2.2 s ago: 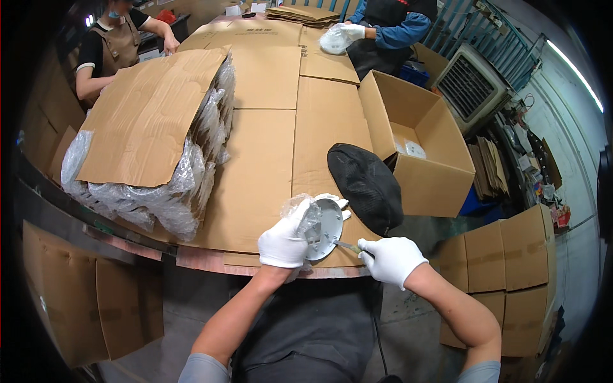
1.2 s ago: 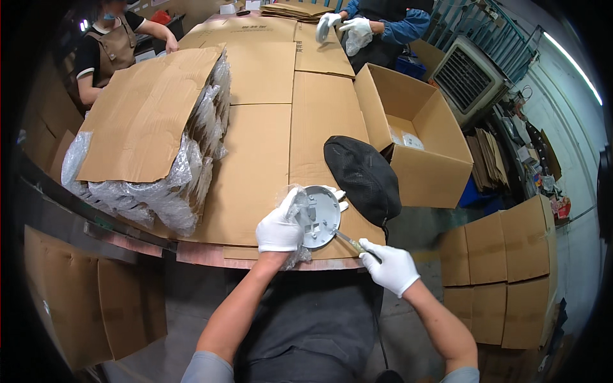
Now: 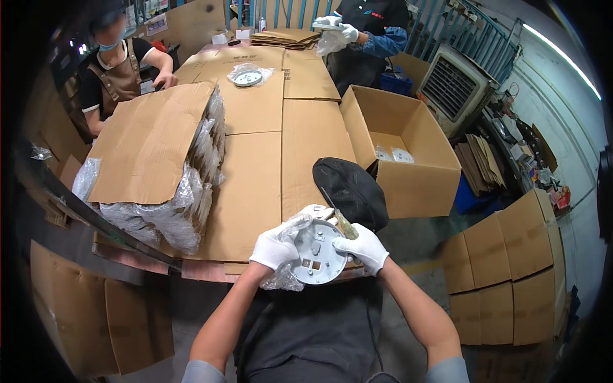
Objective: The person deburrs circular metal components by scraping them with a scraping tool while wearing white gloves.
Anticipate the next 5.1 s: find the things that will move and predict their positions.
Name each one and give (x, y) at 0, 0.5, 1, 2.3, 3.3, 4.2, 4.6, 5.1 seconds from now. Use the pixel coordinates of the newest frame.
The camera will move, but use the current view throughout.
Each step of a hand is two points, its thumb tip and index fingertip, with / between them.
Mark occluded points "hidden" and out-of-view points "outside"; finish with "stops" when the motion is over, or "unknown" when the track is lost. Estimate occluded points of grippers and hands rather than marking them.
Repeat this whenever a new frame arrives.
scraping tool with yellow-green handle: (345, 226) (346, 243) (337, 256) (331, 261) (349, 221) (337, 259) (335, 263) (330, 264)
round metal plate with plastic wrap: (316, 251) (298, 236) (307, 235) (302, 236) (303, 240) stops
left hand: (290, 235)/(300, 223) (279, 237)/(273, 212) (291, 230)/(293, 211) (282, 232)/(287, 211) (279, 238)/(274, 218) (287, 237)/(299, 215) (284, 236)/(295, 216) (278, 232)/(287, 214)
right hand: (335, 240)/(338, 239) (343, 253)/(349, 241) (345, 261)/(347, 258) (340, 268)/(341, 267) (330, 235)/(335, 236) (347, 265)/(347, 260) (346, 270)/(345, 266) (341, 276)/(336, 264)

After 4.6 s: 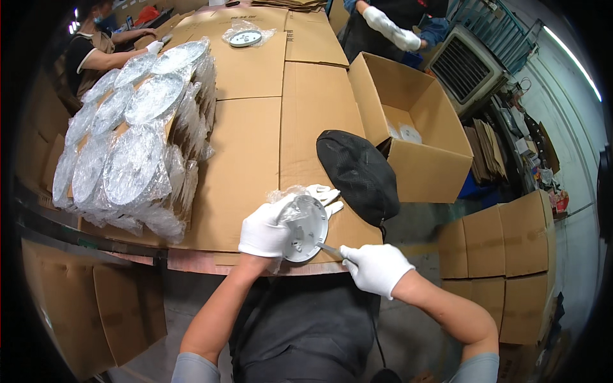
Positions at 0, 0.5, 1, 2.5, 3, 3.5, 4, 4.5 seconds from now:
scraping tool with yellow-green handle: (338, 254) (332, 254) (342, 252) (336, 252) (345, 245) (340, 240) stops
round metal plate with plastic wrap: (303, 228) (299, 229) (306, 230) (301, 227) (301, 232) (295, 243) (295, 244) (287, 240)
left hand: (282, 222)/(294, 199) (274, 215)/(285, 195) (288, 219)/(300, 199) (274, 215)/(284, 198) (277, 213)/(285, 200) (285, 211)/(293, 207) (289, 212)/(294, 209) (278, 218)/(290, 213)
right hand: (351, 263)/(348, 257) (343, 267)/(338, 253) (352, 258)/(350, 248) (348, 260)/(351, 260) (357, 256)/(355, 242) (355, 248)/(354, 242) (347, 246)/(348, 241) (351, 246)/(350, 240)

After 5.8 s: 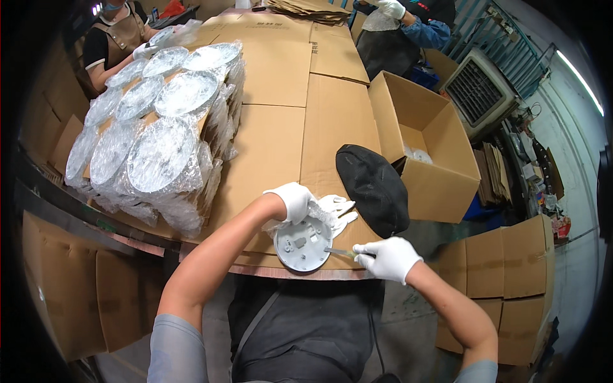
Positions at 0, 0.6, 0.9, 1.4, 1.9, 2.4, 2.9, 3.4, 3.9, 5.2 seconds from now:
scraping tool with yellow-green handle: (349, 254) (368, 235) (354, 232) (346, 235) (347, 234) (355, 224) (372, 212) (359, 242) (354, 240) (326, 320)
round metal plate with plastic wrap: (303, 241) (309, 217) (319, 152) (338, 108) (336, 99) (349, 101) stops
round metal plate with plastic wrap: (160, 155) (160, 155) (160, 155) (160, 155) (160, 155) (160, 155) (178, 194) (306, 288) (308, 291) (320, 256)
left hand: (298, 219)/(313, 215) (295, 206)/(314, 182) (303, 155)/(303, 125) (326, 111)/(307, 88) (330, 98)/(302, 88) (265, 163)/(264, 144) (199, 219)/(196, 220) (288, 306)/(292, 309) (277, 272)/(280, 246) (302, 268)/(280, 236)
right hand: (360, 257)/(358, 252) (371, 245)/(373, 233) (356, 238)/(360, 227) (349, 243)/(353, 232) (350, 243)/(355, 233) (356, 233)/(360, 224) (357, 224)/(364, 218) (332, 252)/(337, 254) (333, 253)/(324, 252) (311, 322)/(303, 320)

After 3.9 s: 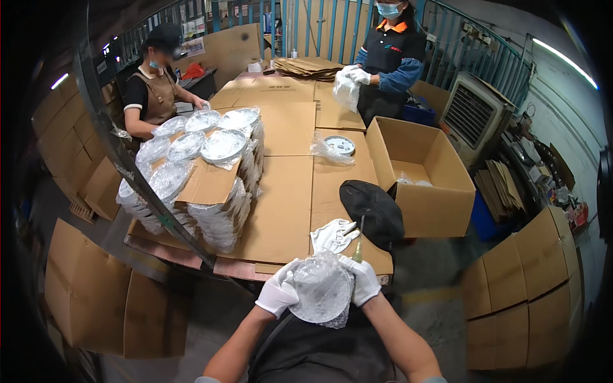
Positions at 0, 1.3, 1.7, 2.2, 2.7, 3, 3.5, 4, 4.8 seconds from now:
scraping tool with yellow-green handle: (358, 251) (341, 326) (351, 285) (361, 284) (388, 284) (369, 265) (378, 255) (366, 270) (354, 265)
round metal plate with plastic wrap: (320, 289) (330, 262) (318, 266) (320, 267) (318, 271) (333, 276) (339, 257) (321, 260) (322, 253)
left hand: (297, 280)/(299, 261) (318, 278)/(300, 255) (294, 278)/(283, 262) (309, 276)/(307, 266) (301, 275)/(302, 267) (310, 277)/(312, 275) (301, 262)/(308, 271) (303, 259)/(306, 252) (312, 247)/(317, 240)
right hand: (342, 262)/(334, 263) (326, 326)/(320, 328) (339, 287)/(347, 277) (346, 285)/(339, 287) (366, 282)/(367, 274) (352, 274)/(357, 273) (362, 259)/(364, 261) (365, 278)/(371, 262) (363, 270)/(367, 268)

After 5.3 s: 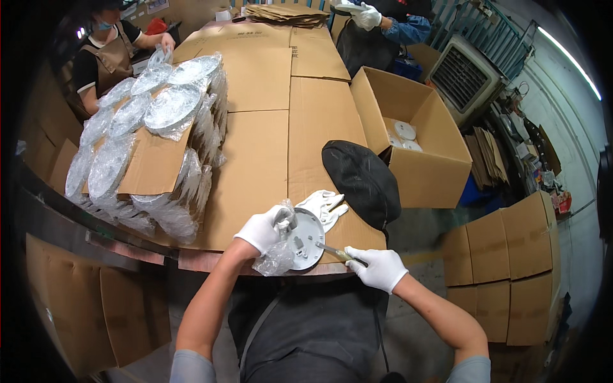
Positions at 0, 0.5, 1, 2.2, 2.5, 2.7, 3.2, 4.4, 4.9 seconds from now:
scraping tool with yellow-green handle: (340, 254) (341, 251) (346, 252) (353, 234) (347, 249) (349, 255) (339, 252) (334, 258) (334, 260)
left hand: (286, 222)/(287, 218) (293, 228)/(293, 218) (290, 227)/(290, 219) (279, 250)/(273, 243) (273, 246)/(265, 220) (268, 239)/(274, 215) (284, 230)/(288, 214) (278, 231)/(285, 209) (268, 223)/(276, 207)
right hand: (350, 264)/(347, 252) (353, 257)/(353, 250) (356, 253)/(353, 247) (330, 246)/(338, 248) (335, 261)/(341, 258) (358, 264)/(355, 248) (352, 260)/(354, 255) (346, 265)/(345, 258) (343, 271)/(342, 258)

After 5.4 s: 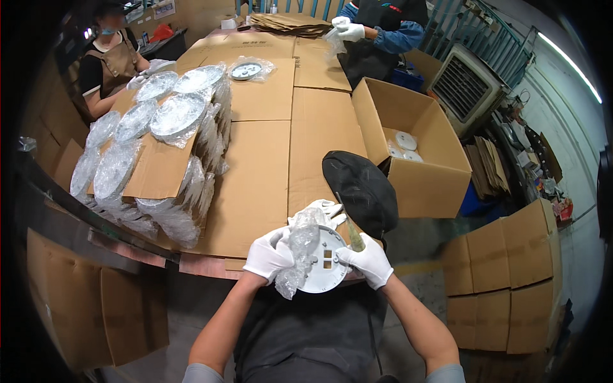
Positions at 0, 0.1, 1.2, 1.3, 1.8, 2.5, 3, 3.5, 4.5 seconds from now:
scraping tool with yellow-green handle: (354, 236) (362, 229) (335, 257) (333, 258) (331, 262) (333, 260) (330, 266) (325, 271) (335, 256)
round metal plate with plastic wrap: (318, 259) (318, 253) (305, 240) (306, 241) (295, 238) (300, 241) (296, 238) (296, 241) (300, 250)
left hand: (282, 241)/(289, 228) (270, 233)/(273, 225) (280, 240)/(289, 216) (282, 239)/(290, 216) (269, 231)/(273, 211) (280, 233)/(286, 213) (270, 228)/(275, 209) (270, 239)/(268, 215) (289, 231)/(292, 226)
right hand: (340, 250)/(347, 250) (342, 251)/(347, 247) (348, 266)/(347, 257) (346, 267)/(346, 261) (342, 275)/(338, 261) (343, 267)/(346, 263) (340, 278)/(337, 265) (332, 281)/(332, 267) (348, 260)/(353, 258)

